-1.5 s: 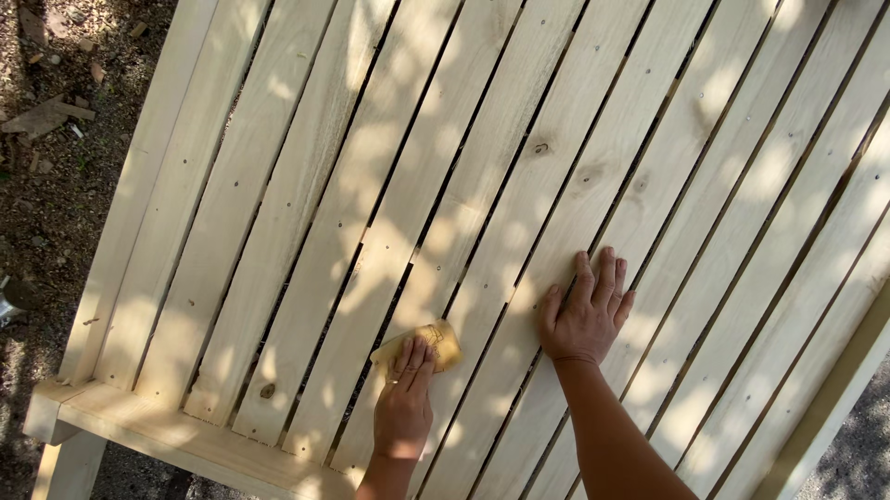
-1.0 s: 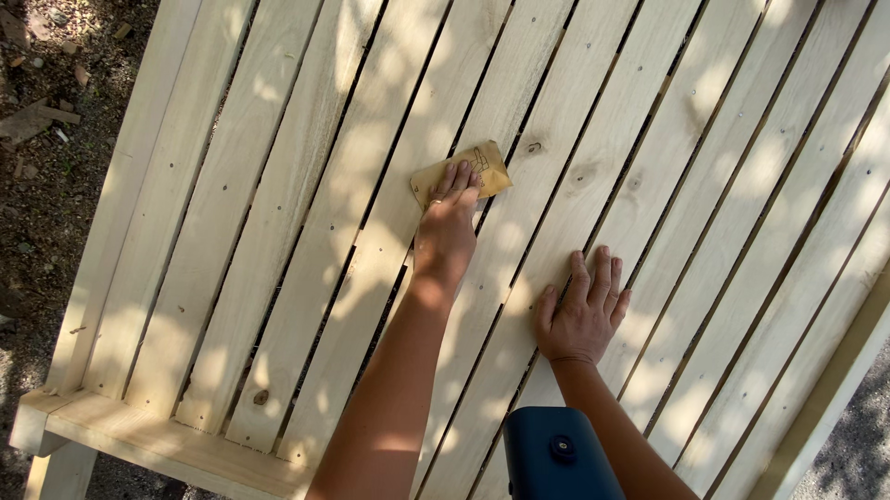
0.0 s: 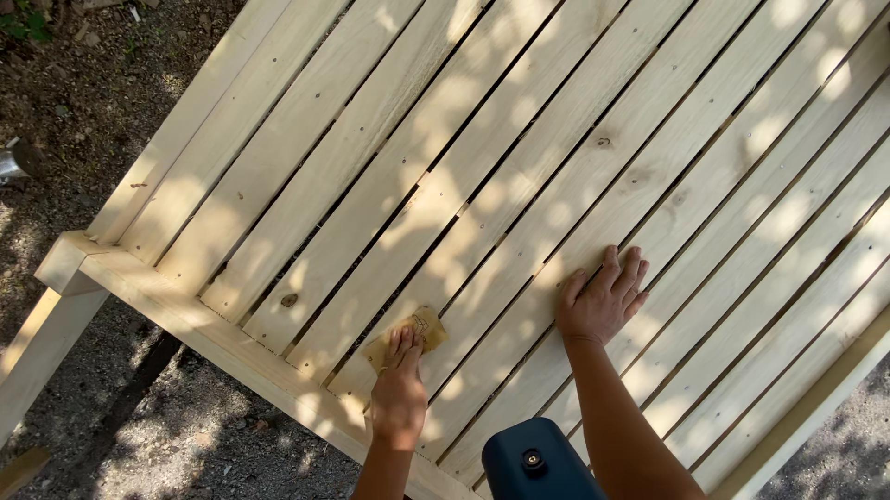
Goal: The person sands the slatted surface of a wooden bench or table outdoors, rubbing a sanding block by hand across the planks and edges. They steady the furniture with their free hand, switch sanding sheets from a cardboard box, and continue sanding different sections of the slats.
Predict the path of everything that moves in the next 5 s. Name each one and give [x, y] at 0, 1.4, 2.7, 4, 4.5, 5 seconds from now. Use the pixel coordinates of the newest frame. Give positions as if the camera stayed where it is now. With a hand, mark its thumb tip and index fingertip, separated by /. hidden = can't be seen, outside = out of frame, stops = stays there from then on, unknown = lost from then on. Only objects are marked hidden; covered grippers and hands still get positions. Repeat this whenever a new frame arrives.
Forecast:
folded yellow sandpaper: [405, 340] [409, 279] [411, 280] [434, 251] [466, 257] [471, 236]
left hand: [411, 352]/[414, 330] [297, 317]/[214, 328] [292, 317]/[207, 329] [293, 317]/[209, 331] [292, 319]/[209, 333] [283, 324]/[207, 334]
right hand: [577, 270]/[610, 244] [390, 308]/[388, 306] [377, 321]/[377, 318] [411, 273]/[409, 268] [458, 281]/[437, 255] [460, 256]/[443, 237]

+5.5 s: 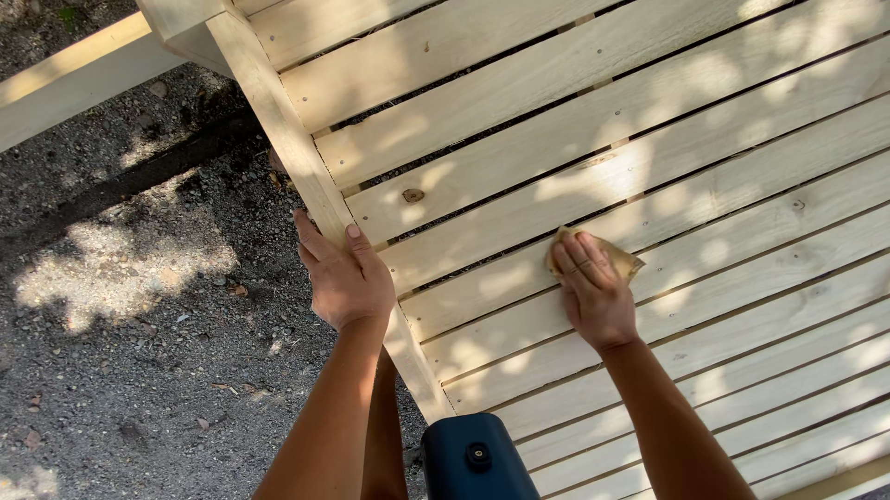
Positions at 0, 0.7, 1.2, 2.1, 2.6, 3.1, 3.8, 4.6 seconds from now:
folded yellow sandpaper: [592, 261] [723, 233] [663, 196] [491, 235] [419, 207] [414, 210] [448, 196] [448, 194]
left hand: [359, 227]/[298, 211] [352, 228]/[300, 219] [357, 232]/[308, 227] [361, 228]/[315, 220] [362, 231]/[320, 223] [365, 229]/[317, 219] [368, 231]/[324, 224] [371, 228]/[328, 218]
right hand: [570, 279]/[560, 251] [692, 209]/[709, 179] [620, 191]/[625, 161] [481, 267]/[456, 244] [431, 239]/[406, 218] [404, 245]/[379, 218] [439, 230]/[423, 200] [438, 226]/[422, 193]

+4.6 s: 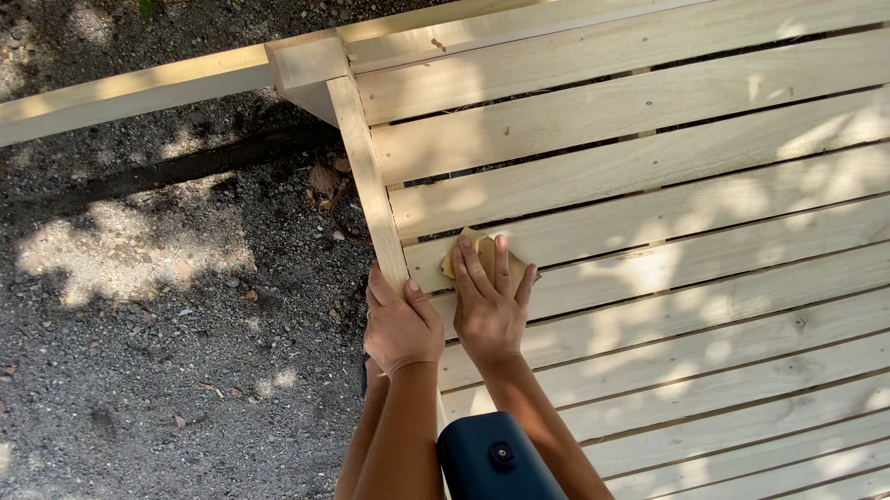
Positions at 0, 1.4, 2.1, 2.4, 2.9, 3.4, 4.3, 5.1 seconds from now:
folded yellow sandpaper: [487, 260] [484, 291] [711, 236] [435, 249] [437, 228] [415, 185] [460, 134] [586, 143]
left hand: [413, 280]/[372, 262] [406, 297]/[364, 280] [377, 174]/[317, 171] [364, 188]/[314, 179] [366, 187]/[316, 178] [366, 189]/[323, 175] [375, 188]/[335, 177] [376, 187]/[329, 173]
right hand: [472, 287]/[463, 254] [463, 311]/[456, 276] [682, 221]/[707, 199] [423, 275]/[403, 245] [427, 248]/[413, 210] [402, 209]/[390, 168] [425, 146]/[426, 103] [556, 155]/[553, 125]

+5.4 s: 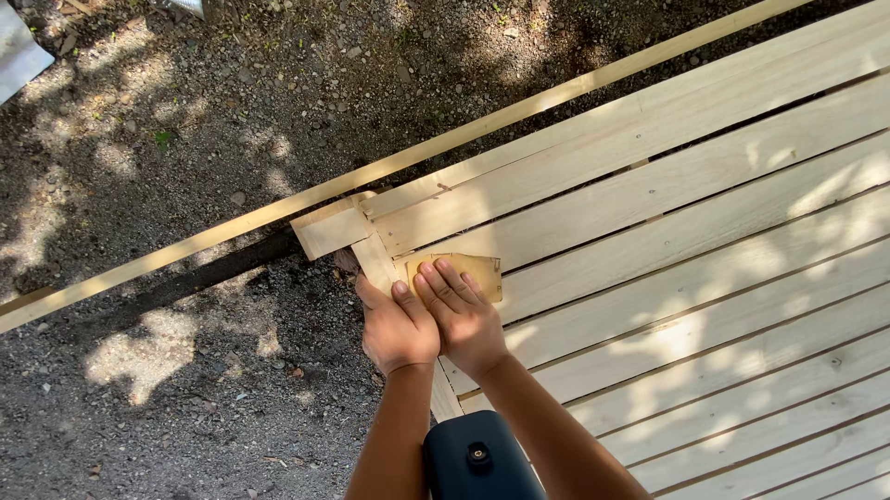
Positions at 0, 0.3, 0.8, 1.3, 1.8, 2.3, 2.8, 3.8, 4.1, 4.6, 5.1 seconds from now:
folded yellow sandpaper: [455, 278] [699, 194] [660, 197] [637, 164] [528, 197] [444, 230] [484, 199] [505, 156] [467, 172] [409, 159] [598, 133]
right hand: [443, 291]/[432, 263] [651, 196]/[659, 168] [621, 200]/[621, 173] [601, 174]/[602, 146] [513, 220]/[503, 193] [425, 246]/[418, 221] [440, 248]/[446, 198] [468, 184]/[464, 146] [441, 205]/[413, 177] [394, 223]/[376, 186] [548, 161]/[556, 121]

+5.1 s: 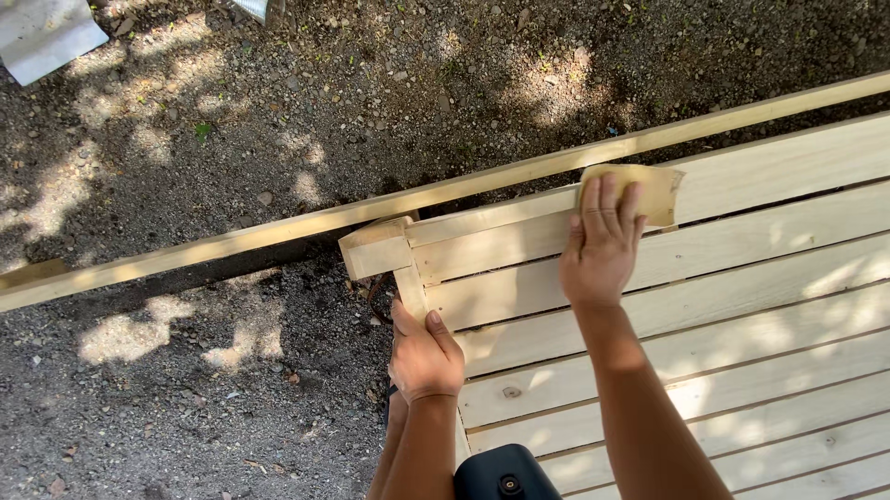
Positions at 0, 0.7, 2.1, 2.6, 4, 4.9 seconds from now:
folded yellow sandpaper: [630, 196] [457, 201] [701, 182] [755, 169] [523, 235] [637, 245]
right hand: [579, 214]/[591, 178] [433, 250]/[425, 219] [638, 189]/[657, 157] [698, 178]/[712, 145] [515, 229]/[542, 212] [587, 267]/[604, 232]

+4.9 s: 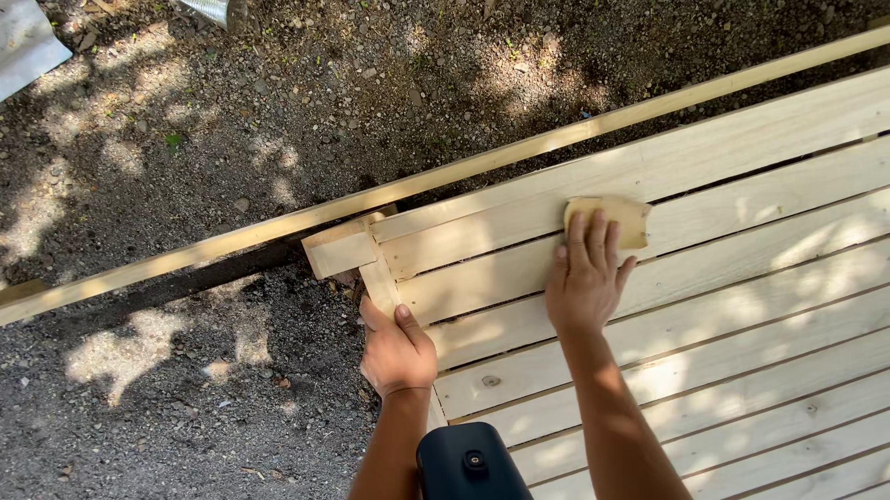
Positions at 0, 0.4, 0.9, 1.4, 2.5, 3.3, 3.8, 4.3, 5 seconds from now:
folded yellow sandpaper: [606, 222] [640, 234] [610, 239] [523, 236] [475, 307] [693, 288] [688, 303] [589, 336] [623, 353]
left hand: [402, 306]/[362, 297] [399, 306]/[361, 294] [395, 301]/[356, 291] [390, 296]/[348, 281] [379, 308]/[372, 304] [379, 303]/[378, 313] [375, 303]/[373, 310] [355, 308]/[357, 326] [386, 279]/[355, 260]
right hand: [559, 247]/[574, 212] [601, 261]/[604, 228] [587, 275]/[587, 241] [509, 284]/[498, 253] [474, 354]/[456, 328] [647, 304]/[662, 272] [649, 330]/[659, 296] [580, 381]/[571, 348] [587, 358]/[616, 338]

